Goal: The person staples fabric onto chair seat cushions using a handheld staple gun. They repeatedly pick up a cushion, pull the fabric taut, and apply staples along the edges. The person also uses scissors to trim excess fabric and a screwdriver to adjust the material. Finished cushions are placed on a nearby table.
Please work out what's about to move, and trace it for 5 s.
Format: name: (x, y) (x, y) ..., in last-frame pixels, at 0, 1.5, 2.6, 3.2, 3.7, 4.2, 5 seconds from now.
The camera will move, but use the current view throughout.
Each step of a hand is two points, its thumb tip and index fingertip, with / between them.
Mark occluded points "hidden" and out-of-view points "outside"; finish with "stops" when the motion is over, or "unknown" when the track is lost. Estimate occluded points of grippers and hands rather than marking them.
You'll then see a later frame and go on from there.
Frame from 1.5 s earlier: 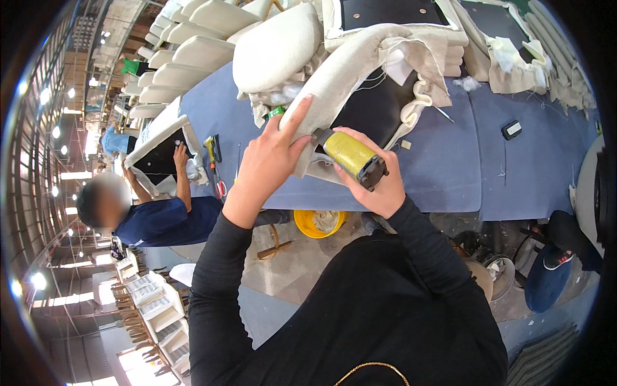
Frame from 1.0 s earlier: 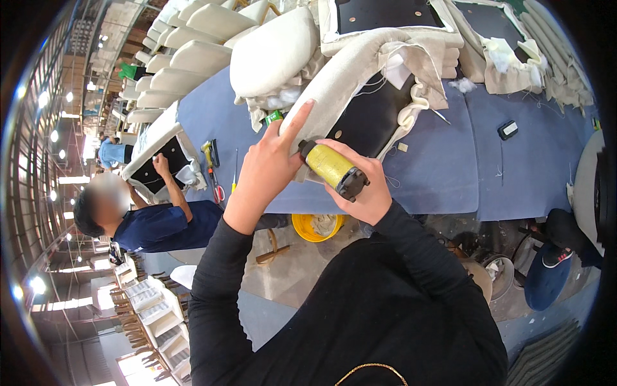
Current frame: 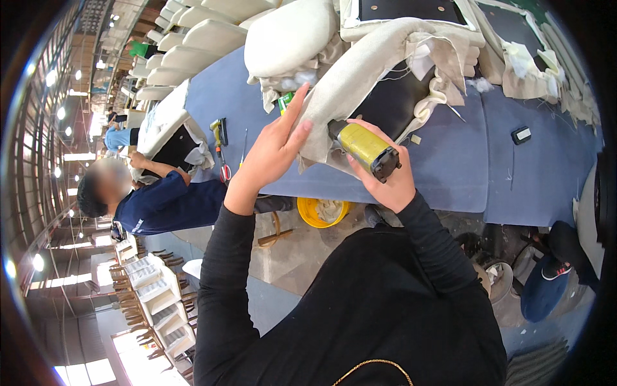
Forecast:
cream fabric seat cushion: (371, 89) (371, 91) (375, 89) (454, 174) (411, 154) (385, 160) (382, 156)
yellow pneumatic staple gun: (366, 150) (357, 170) (383, 161) (464, 165) (499, 169) stops
left hand: (310, 121)/(306, 86) (308, 150)/(312, 94) (320, 159)/(303, 99) (379, 159)/(371, 153) (329, 168)/(324, 174) (369, 192)/(348, 156) (298, 202)/(308, 201)
right hand: (353, 158)/(352, 122) (344, 184)/(340, 135) (369, 181)/(367, 139) (527, 149)/(523, 143) (471, 130)/(472, 120) (471, 208)/(452, 200) (448, 129)/(438, 135)

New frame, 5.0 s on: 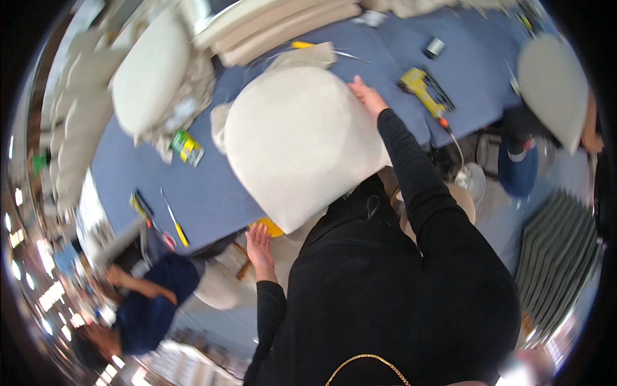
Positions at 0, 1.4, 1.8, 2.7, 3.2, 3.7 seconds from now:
cream fabric seat cushion: (301, 140) (298, 143) (325, 134) (381, 61) (321, 87) (302, 82)
yellow pneumatic staple gun: (424, 92) (424, 92) (424, 92) (416, 88) (407, 85) (362, 69)
left hand: (247, 230)/(255, 221) (245, 182)/(255, 176) (250, 173)/(233, 138) (322, 116)/(293, 54) (302, 61)/(278, 29) outside
right hand: (356, 79)/(346, 89) (389, 170)/(387, 166) (400, 138)/(381, 141) (410, 112)/(417, 95) (405, 86)/(407, 77) (344, 84)/(348, 64)

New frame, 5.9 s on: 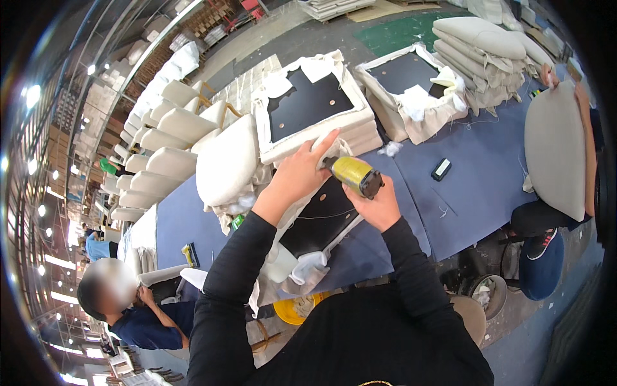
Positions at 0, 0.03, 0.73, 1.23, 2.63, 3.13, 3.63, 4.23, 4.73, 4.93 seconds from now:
cream fabric seat cushion: (308, 212) (309, 212) (304, 217) (300, 219) (293, 224) (296, 222) stops
yellow pneumatic staple gun: (354, 176) (354, 177) (351, 180) (340, 189) (328, 201) (345, 208) (325, 209) (323, 216) (328, 224) (320, 226)
left hand: (329, 174)/(338, 129) (329, 176)/(339, 129) (318, 173)/(330, 139) (311, 185)/(327, 138) (294, 187)/(296, 145) (297, 192)/(301, 160) (293, 204)/(302, 160) (273, 192)/(275, 175) (287, 213)/(288, 177) (285, 216)/(288, 176)
right hand: (346, 187)/(348, 165) (345, 188)/(347, 167) (342, 192)/(344, 170) (334, 199)/(334, 178) (322, 209)/(324, 190) (330, 216)/(334, 216) (318, 223)/(322, 212) (317, 227)/(318, 219) (321, 240)/(326, 217) (315, 243)/(321, 216)

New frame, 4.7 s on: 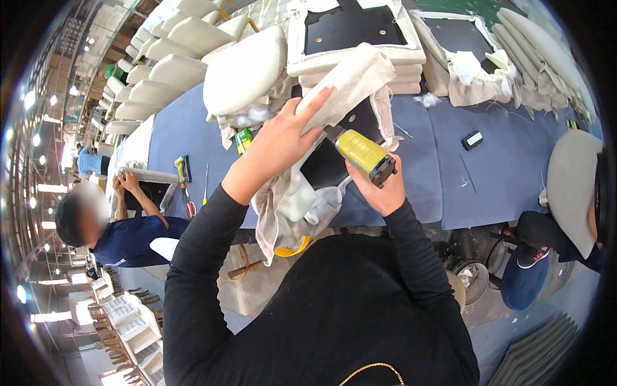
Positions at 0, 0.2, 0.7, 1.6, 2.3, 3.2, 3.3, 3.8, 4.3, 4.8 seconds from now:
cream fabric seat cushion: (323, 145) (324, 142) (326, 138) (318, 241) (323, 171) (324, 164) (323, 167) (332, 166) stops
yellow pneumatic staple gun: (363, 154) (354, 155) (337, 169) (438, 180) stops
left hand: (316, 130)/(329, 88) (312, 134)/(329, 88) (296, 146)/(325, 93) (238, 244)/(238, 217) (262, 210)/(261, 207) (298, 161)/(287, 149) (284, 160)/(281, 153) (283, 198)/(283, 191) (271, 229)/(287, 223) (283, 196)/(278, 191)
right hand: (346, 172)/(358, 146) (339, 174)/(353, 144) (327, 188)/(340, 156) (396, 186)/(380, 198) (412, 174)/(417, 165) (361, 155)/(357, 134) (358, 154)/(355, 134) (404, 160)/(412, 160) (390, 149)/(394, 148) (393, 172)/(401, 158)

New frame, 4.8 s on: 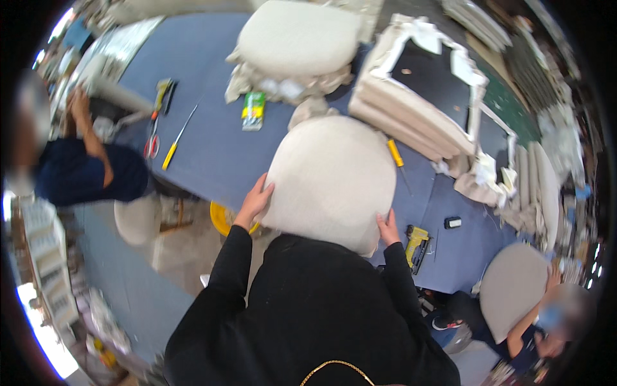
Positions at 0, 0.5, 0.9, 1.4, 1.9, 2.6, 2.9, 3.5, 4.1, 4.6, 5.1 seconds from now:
cream fabric seat cushion: (331, 181) (395, 191) (442, 200) (441, 213) (442, 240) (456, 236) (459, 239) (464, 240) (466, 241) (464, 237) (465, 235)
red-and-white handled scissors: (308, 189) (308, 189) (315, 182) (295, 191) (350, 238) (426, 240) (424, 239) (429, 238) (420, 242) (431, 242) (429, 244)
left hand: (271, 183)/(265, 172) (278, 103)/(295, 101) (309, 186)/(308, 171) (287, 197)/(284, 187) (354, 250)/(354, 237) (408, 243)/(425, 224) (408, 242)/(428, 227) (416, 239)/(432, 228) (411, 248)/(425, 228) (421, 248)/(435, 230) (420, 245)/(433, 231)
right hand: (378, 215)/(389, 206) (492, 272)/(484, 236) (475, 243)/(498, 230) (448, 260)/(480, 247) (458, 259)/(482, 246) (473, 243)/(477, 242) (474, 240)/(477, 240) (477, 242)/(478, 243) (485, 240)/(481, 234) (475, 239)/(474, 234) (475, 236)/(473, 233)

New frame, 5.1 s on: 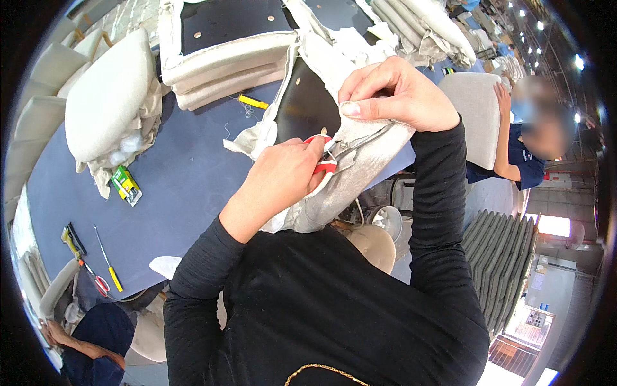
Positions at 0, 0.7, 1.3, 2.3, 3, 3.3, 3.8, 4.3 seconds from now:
cream fabric seat cushion: (333, 130) (341, 138) (342, 156) (353, 151) (282, 109) (282, 115) (330, 160) (290, 151)
red-and-white handled scissors: (331, 154) (224, 175) hidden (228, 184) (228, 184) hidden hidden hidden
cream fabric scrap: hidden (373, 67) (354, 183) hidden hidden hidden hidden hidden
left hand: (318, 167)/(318, 143) (231, 179)/(221, 172) (320, 127)/(323, 109) (330, 120)/(319, 105) (314, 126)/(326, 113) (303, 136)/(301, 103) (329, 182)/(337, 115) (323, 97)/(332, 68)
right hand: (351, 117)/(348, 115) (402, 57)/(382, 47) (367, 176)/(356, 169) (368, 174)/(388, 117) (328, 103)/(327, 64) (317, 130)/(326, 78) (308, 171)/(342, 92) (344, 105)/(360, 99)

